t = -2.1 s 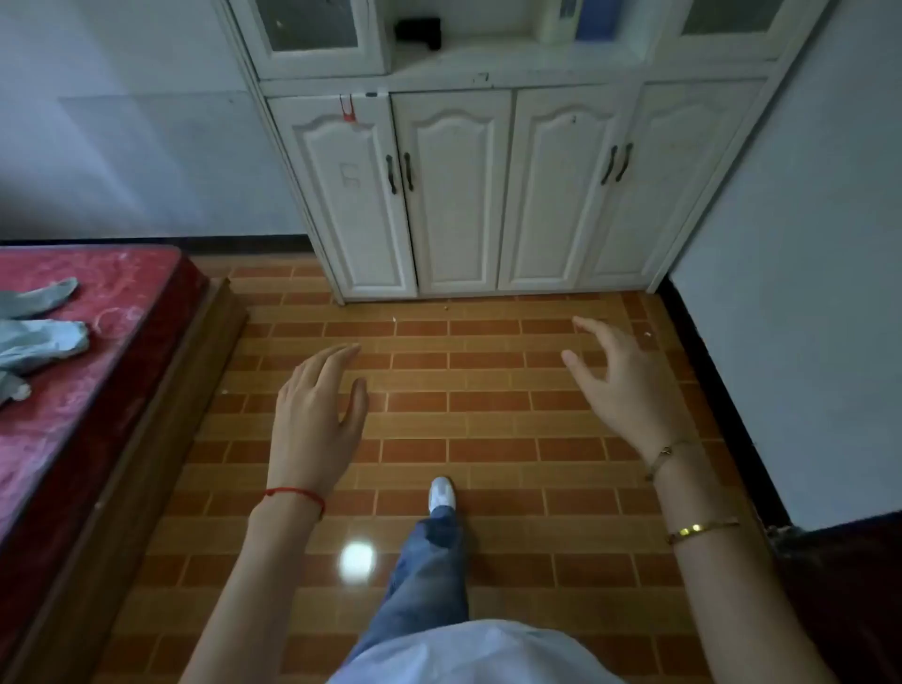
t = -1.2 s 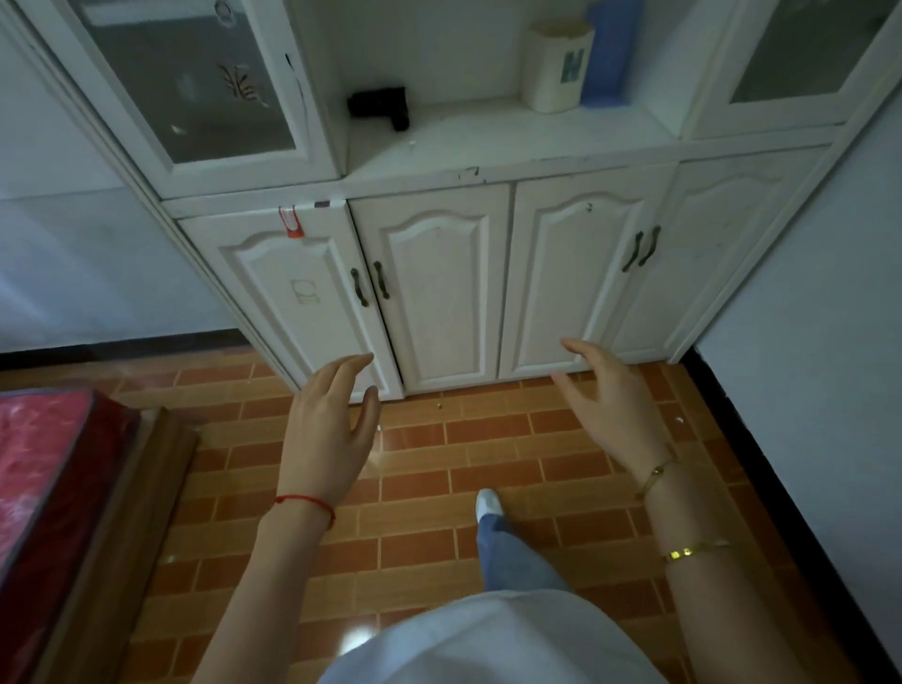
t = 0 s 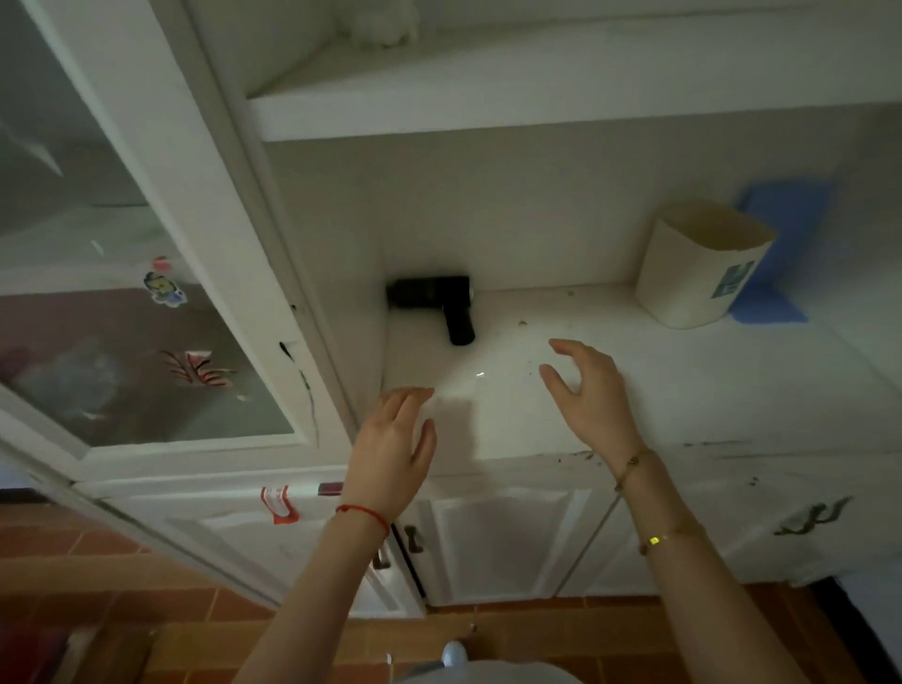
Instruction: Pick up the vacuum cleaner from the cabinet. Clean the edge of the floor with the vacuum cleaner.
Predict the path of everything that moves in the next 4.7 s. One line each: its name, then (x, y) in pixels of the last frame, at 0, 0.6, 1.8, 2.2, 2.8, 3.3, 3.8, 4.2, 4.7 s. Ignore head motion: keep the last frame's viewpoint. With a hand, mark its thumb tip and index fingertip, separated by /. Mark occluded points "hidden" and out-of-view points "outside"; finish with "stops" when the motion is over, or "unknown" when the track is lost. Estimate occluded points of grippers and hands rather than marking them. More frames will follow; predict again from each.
black handheld vacuum cleaner: (440, 295) (439, 291) (556, 305) (624, 364) (837, 527) outside outside outside outside
left hand: (427, 422)/(430, 394) (434, 403)/(436, 388) (457, 412)/(463, 397) (499, 417)/(515, 400) (644, 472)/(653, 463) outside outside outside outside
right hand: (542, 369)/(548, 346) (447, 305)/(467, 322) (558, 319)/(547, 328) (615, 384)/(604, 387) (796, 553)/(800, 550) outside outside outside outside

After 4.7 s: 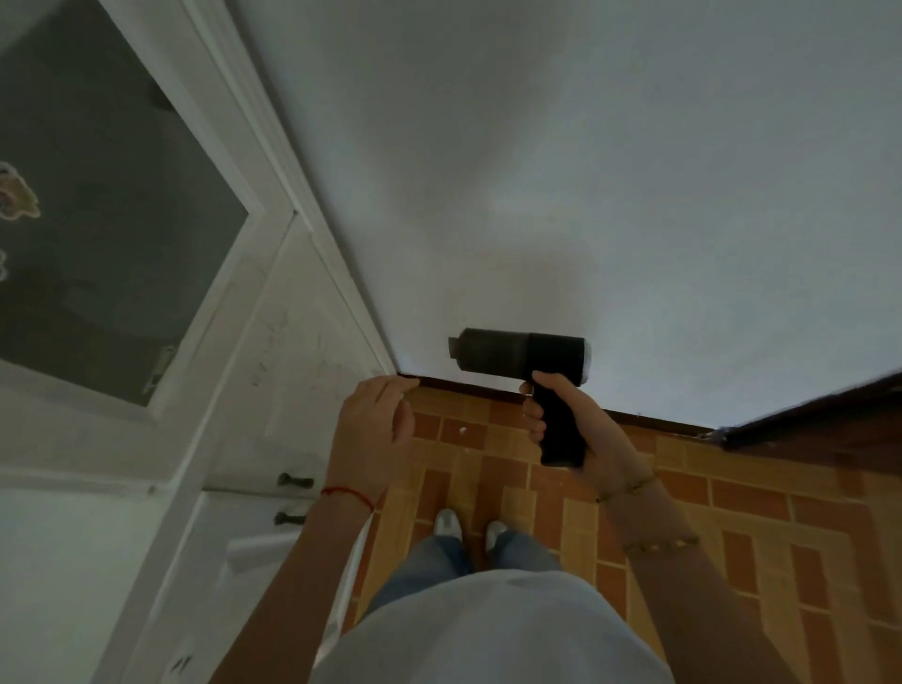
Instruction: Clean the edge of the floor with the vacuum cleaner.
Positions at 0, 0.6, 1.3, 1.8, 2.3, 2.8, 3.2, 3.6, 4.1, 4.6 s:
black handheld vacuum cleaner: (533, 355) (512, 372) (478, 415) (467, 420) (466, 430) (465, 429) (433, 416) (428, 406) (403, 409) (417, 395)
left hand: (402, 403)/(412, 383) (426, 403)/(422, 400) (429, 452)/(428, 441) (429, 459)/(425, 445) (429, 459)/(425, 446) (426, 459)/(422, 446) (415, 460)/(408, 448) stops
right hand: (530, 379)/(521, 395) (502, 382)/(510, 390) (474, 422)/(480, 419) (463, 428)/(469, 423) (464, 438)/(469, 427) (462, 437)/(466, 432) (432, 424)/(437, 421) (426, 413)/(430, 403) (401, 417)/(404, 412) (411, 404)/(419, 390)

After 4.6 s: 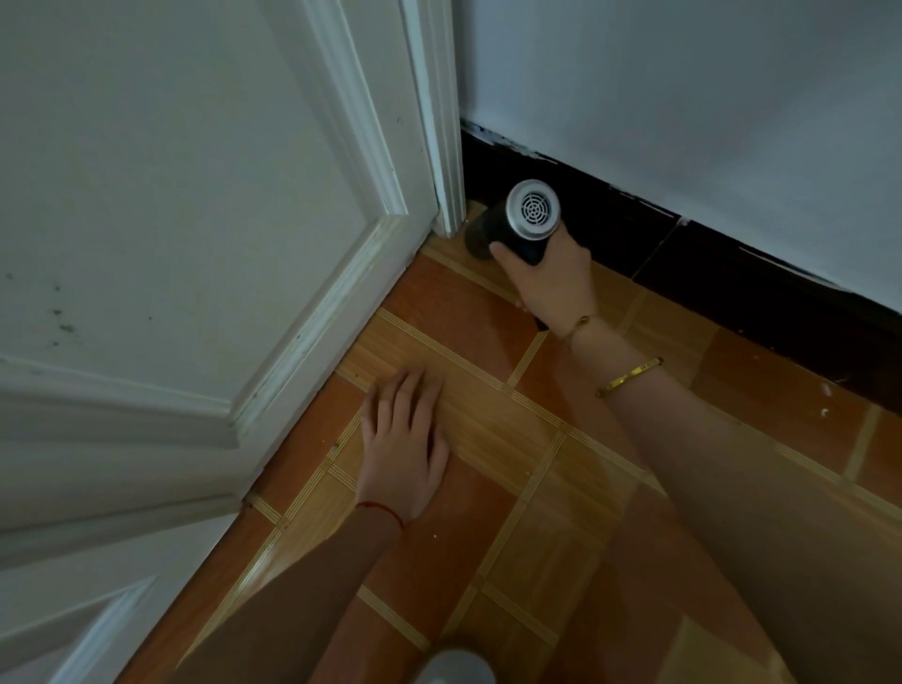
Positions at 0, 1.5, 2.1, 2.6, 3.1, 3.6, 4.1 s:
black handheld vacuum cleaner: (516, 226) outside outside (872, 405) outside outside outside
left hand: (441, 423)/(435, 381) (621, 444)/(630, 398) stops
right hand: (485, 241)/(525, 218) (871, 421)/outside outside (835, 413)/(873, 399) outside outside outside

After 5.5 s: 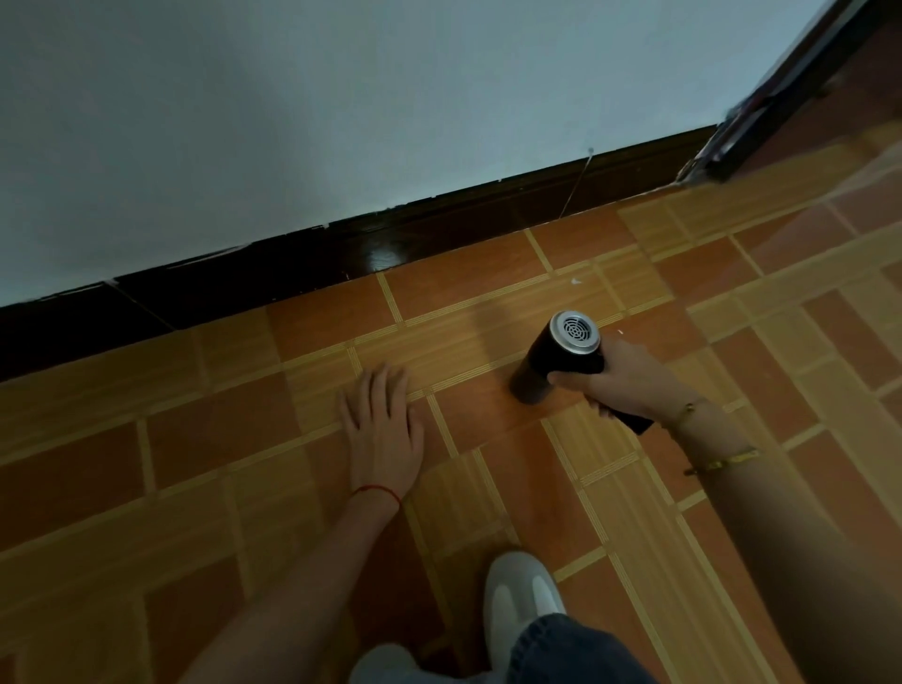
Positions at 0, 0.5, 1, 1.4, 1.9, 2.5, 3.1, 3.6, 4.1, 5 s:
black handheld vacuum cleaner: (558, 354) (453, 303) (422, 258) (432, 247) (439, 239) (424, 248) (368, 258) (363, 258) (428, 250) (360, 263)
left hand: (411, 408)/(400, 375) (400, 406)/(386, 375) (376, 393)/(360, 363) stops
right hand: (550, 374)/(571, 368) (440, 324)/(457, 296) (409, 279)/(432, 245) (414, 265)/(438, 241) (423, 256)/(444, 234) (412, 268)/(428, 236) (356, 278)/(374, 249) (348, 274)/(369, 255) (414, 267)/(433, 254) (345, 282)/(366, 257)

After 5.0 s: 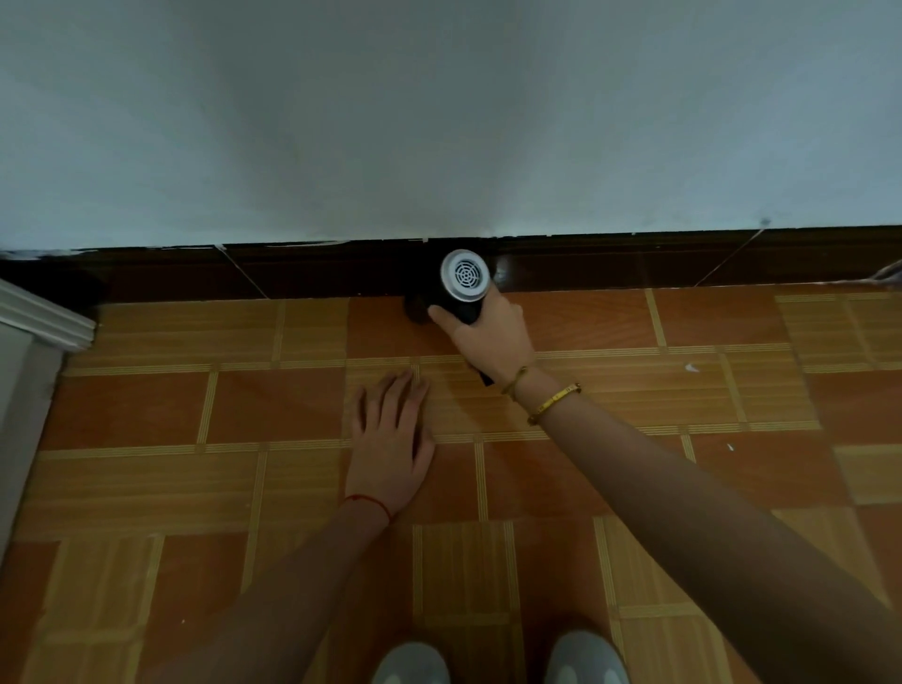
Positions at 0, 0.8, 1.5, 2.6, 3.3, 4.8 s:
black handheld vacuum cleaner: (450, 288) (531, 294) (583, 302) (572, 298) (633, 299) (569, 308)
right hand: (427, 306)/(458, 282) (504, 307)/(529, 304) (557, 311)/(578, 317) (548, 311)/(574, 303) (600, 304)/(640, 295) (549, 327)/(583, 298)

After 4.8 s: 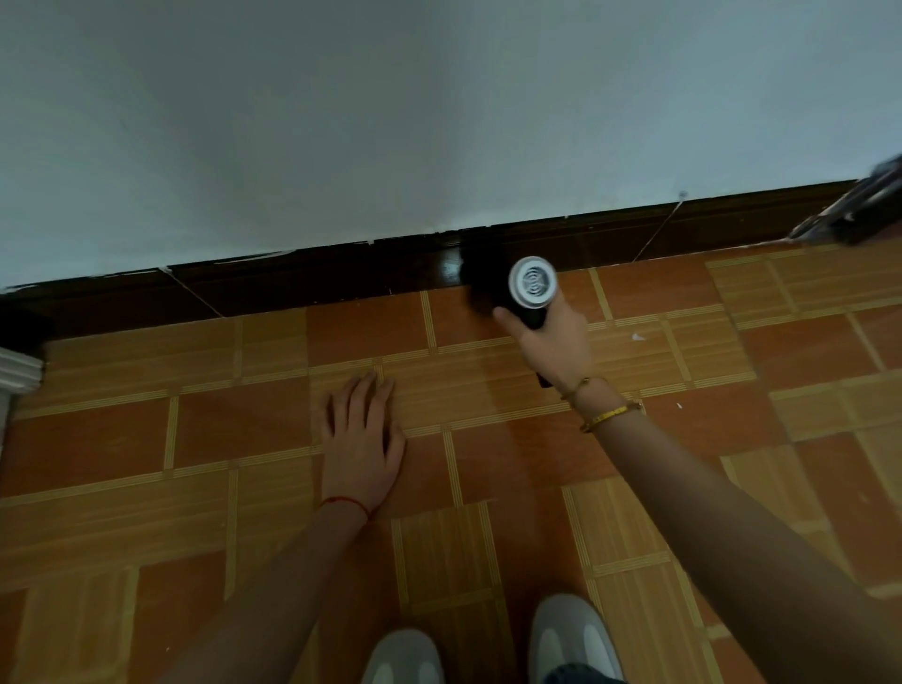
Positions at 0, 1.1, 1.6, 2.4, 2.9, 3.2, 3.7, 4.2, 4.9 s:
black handheld vacuum cleaner: (514, 292) (592, 283) (636, 266) (685, 262) (697, 297) (715, 313) (749, 367) (704, 380) (706, 312)
left hand: (394, 422)/(385, 383) (503, 384)/(495, 351) (503, 385)/(493, 351) (569, 376)/(552, 345) (572, 376)/(558, 343) (571, 377)/(557, 345) (573, 375)/(557, 342) (574, 369)/(558, 340) (571, 377)/(555, 344)
right hand: (496, 311)/(527, 281) (576, 302)/(601, 269) (620, 280)/(644, 254) (673, 281)/(691, 254) (691, 315)/(695, 295) (709, 330)/(714, 307) (748, 384)/(743, 351) (712, 405)/(697, 369) (697, 332)/(713, 296)

